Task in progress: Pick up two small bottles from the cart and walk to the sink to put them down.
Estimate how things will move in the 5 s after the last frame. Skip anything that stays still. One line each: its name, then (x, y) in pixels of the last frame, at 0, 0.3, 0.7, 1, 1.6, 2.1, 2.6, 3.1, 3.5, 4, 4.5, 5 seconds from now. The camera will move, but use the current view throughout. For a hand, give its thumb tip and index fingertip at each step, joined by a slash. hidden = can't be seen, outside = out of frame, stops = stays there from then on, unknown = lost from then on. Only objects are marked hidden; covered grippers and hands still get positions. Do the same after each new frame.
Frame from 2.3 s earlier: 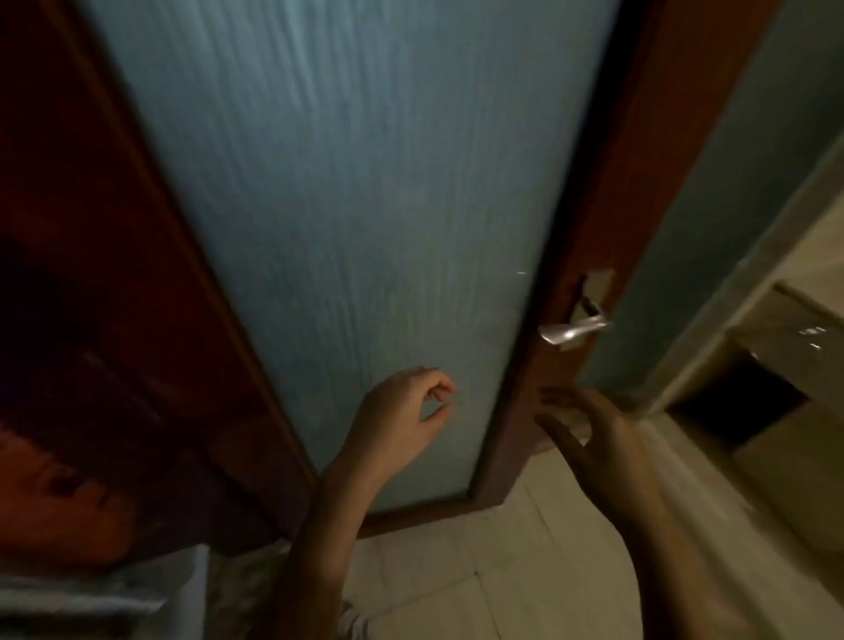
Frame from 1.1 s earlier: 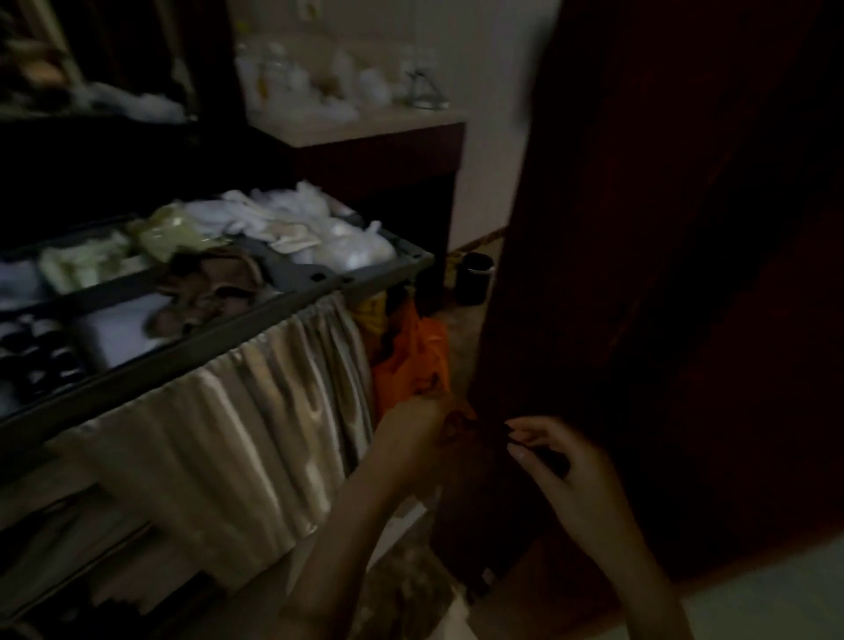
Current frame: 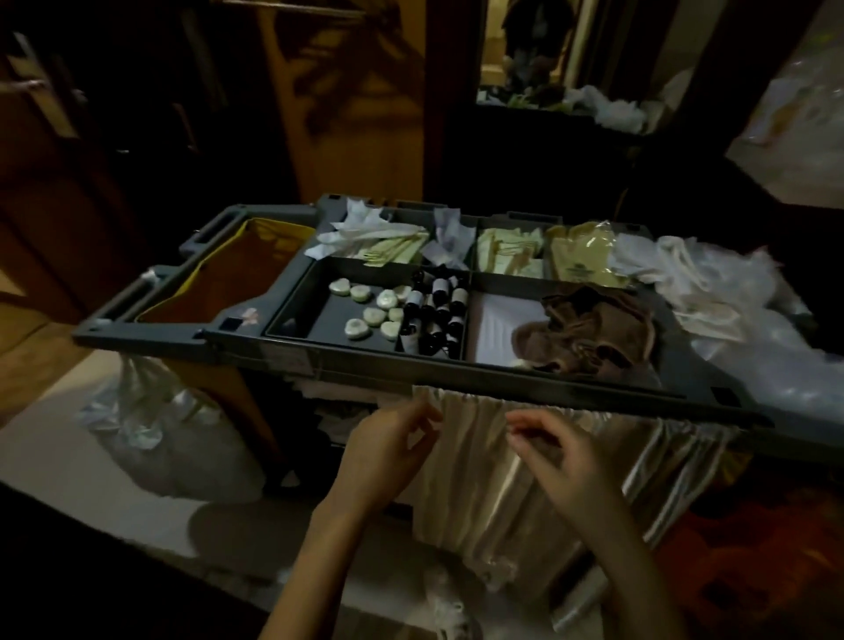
small amber bottle with white label: (439, 290) (439, 290) (439, 290) (437, 293) (433, 286) (437, 283) (412, 287) (403, 286) (403, 287) (404, 287) (410, 288) (380, 309)
small dark bottle with beige label: hidden hidden hidden hidden hidden hidden hidden (455, 306) (455, 308) (452, 307) (453, 299) (433, 305)
left hand: (437, 431)/(444, 418) (435, 338)/(439, 325) (416, 292)/(400, 285) (415, 289)/(405, 293) (416, 290)/(404, 279) (432, 284)/(429, 274) (419, 288)/(416, 282) (411, 285)/(406, 282) (411, 286)/(406, 283) (412, 286)/(406, 284) (415, 287)/(413, 284) (389, 315)/(387, 311)
right hand: (508, 438)/(502, 421) (488, 335)/(484, 321) (455, 283)/(456, 277) (436, 274)/(447, 270) (425, 285)/(432, 270) (443, 280)/(436, 269) (447, 289)/(442, 272) (452, 291)/(467, 284) (439, 307)/(455, 287) (442, 315)/(455, 281) (446, 302)/(454, 281) (431, 308)/(426, 288)

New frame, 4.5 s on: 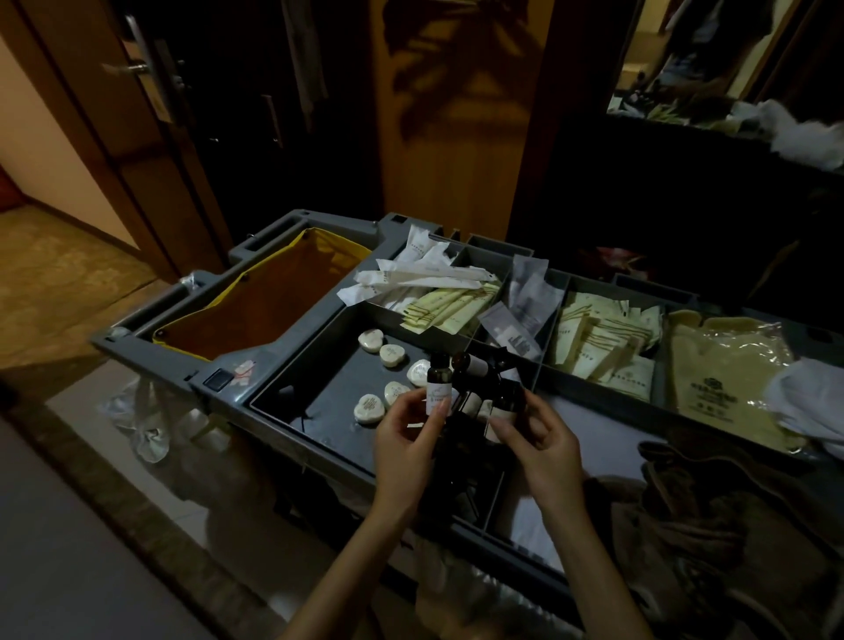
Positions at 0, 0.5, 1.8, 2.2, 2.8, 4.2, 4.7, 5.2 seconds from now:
small amber bottle with white label: (439, 392) (381, 431) hidden hidden hidden hidden hidden hidden
small dark bottle with beige label: (501, 416) (462, 438) hidden hidden hidden hidden hidden hidden
left hand: (443, 401)/(445, 389) (385, 454)/(389, 436) unknown
right hand: (489, 423)/(509, 388) (455, 449)/(458, 407) unknown

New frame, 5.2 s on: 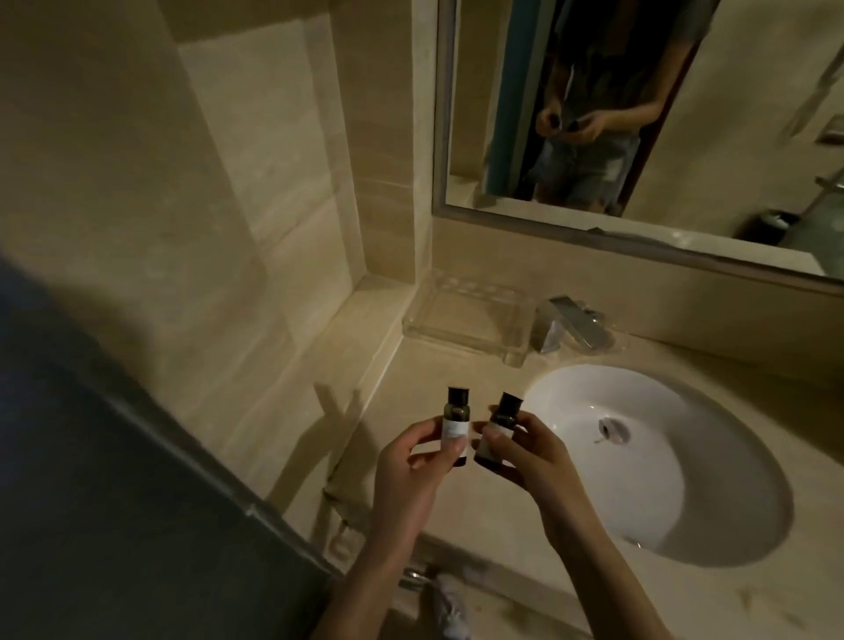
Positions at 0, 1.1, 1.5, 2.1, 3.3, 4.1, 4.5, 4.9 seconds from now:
small amber bottle with white label: (455, 428) (446, 284) (446, 277) (441, 289) (439, 264) (435, 255) stops
small dark bottle with beige label: (497, 430) (461, 267) (471, 274) (474, 285) (474, 280) (453, 270) (432, 256) (432, 256)
left hand: (466, 441)/(456, 421) (446, 289)/(439, 282) (449, 285)/(444, 275) (446, 294)/(436, 286) (443, 276)/(446, 275) (427, 307)/(424, 295) stops
right hand: (488, 431)/(488, 415) (444, 276)/(449, 271) (459, 279)/(463, 275) (458, 304)/(470, 282) (467, 300)/(474, 284) (447, 284)/(453, 277) (430, 272)/(437, 271) (432, 272)/(439, 268)

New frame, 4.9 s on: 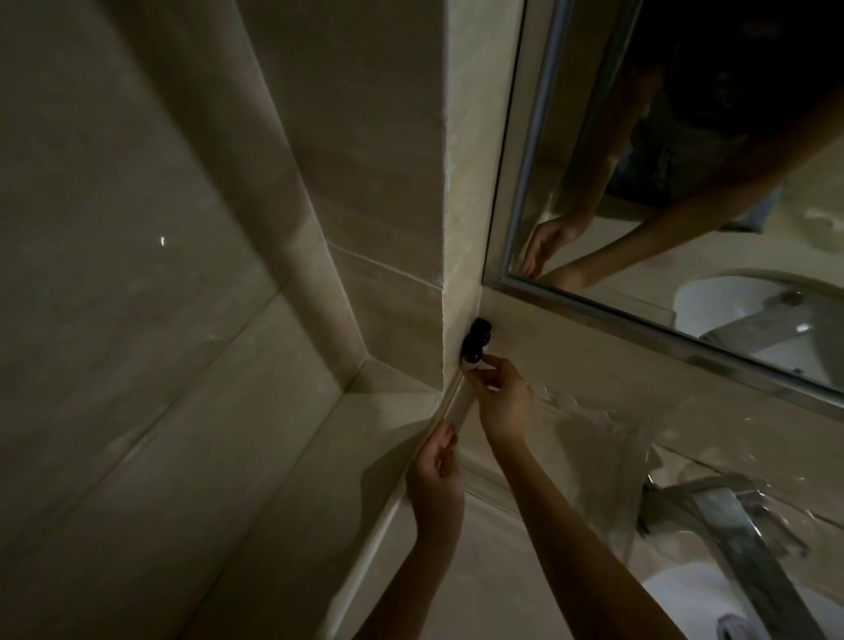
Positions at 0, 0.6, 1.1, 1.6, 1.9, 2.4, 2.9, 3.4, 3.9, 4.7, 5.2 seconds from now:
left hand: (451, 449)/(449, 420) (465, 586)/(464, 560) outside unknown
right hand: (470, 370)/(482, 360) (549, 577)/(550, 562) outside unknown

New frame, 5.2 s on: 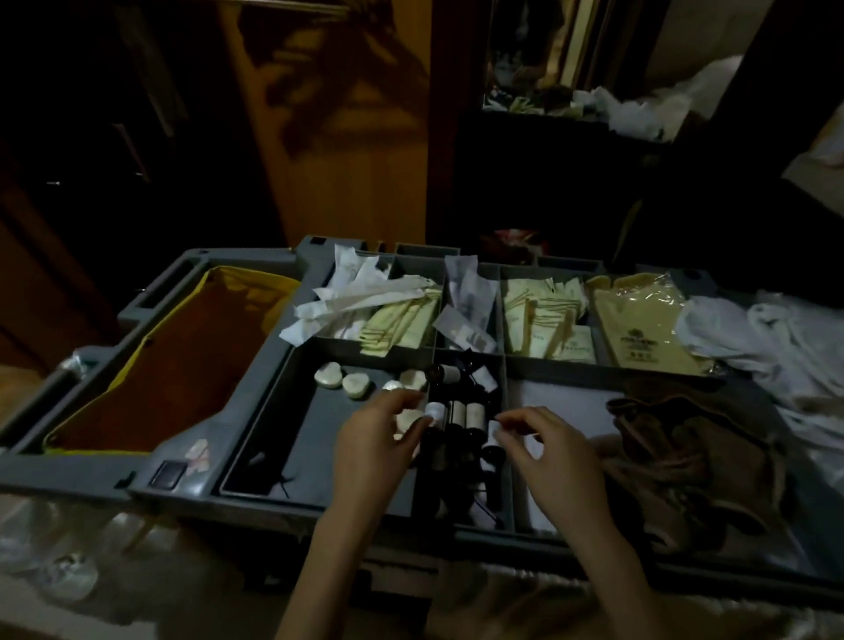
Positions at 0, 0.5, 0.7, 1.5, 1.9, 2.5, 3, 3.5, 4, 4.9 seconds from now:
small dark bottle with cream label: (456, 416) hidden hidden hidden (438, 380) (419, 390) (414, 389) (415, 390) (415, 382) outside
small dark bottle with white label: (483, 377) (483, 377) (483, 377) (483, 377) (479, 376) (479, 374) (486, 366) (484, 376) (486, 379) outside
left hand: (427, 417)/(420, 403) (497, 438)/(481, 399) (510, 430)/(492, 408) (497, 406)/(484, 368) (445, 371)/(438, 350) (424, 376)/(418, 354) (420, 373)/(423, 365) (405, 377)/(430, 367) (422, 382)/(412, 352) outside
right hand: (496, 431)/(495, 422) (501, 408)/(497, 400) (507, 404)/(503, 396) (513, 398)/(508, 391) (487, 371)/(489, 359) (472, 371)/(478, 351) (463, 368)/(483, 354) (484, 365)/(471, 363) (475, 374)/(482, 351) outside

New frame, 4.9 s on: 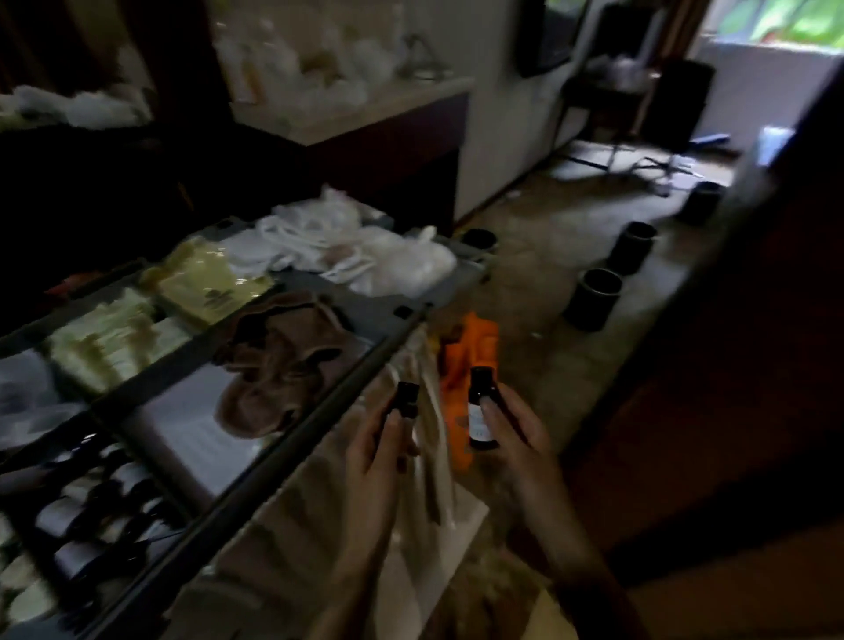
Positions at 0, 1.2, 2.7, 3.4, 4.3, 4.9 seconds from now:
small dark bottle with cream label: (402, 416) outside hidden hidden hidden hidden
small dark bottle with white label: (483, 410) outside hidden hidden hidden hidden
left hand: (399, 409)/(406, 385) outside unknown
right hand: (481, 408)/(474, 384) outside unknown

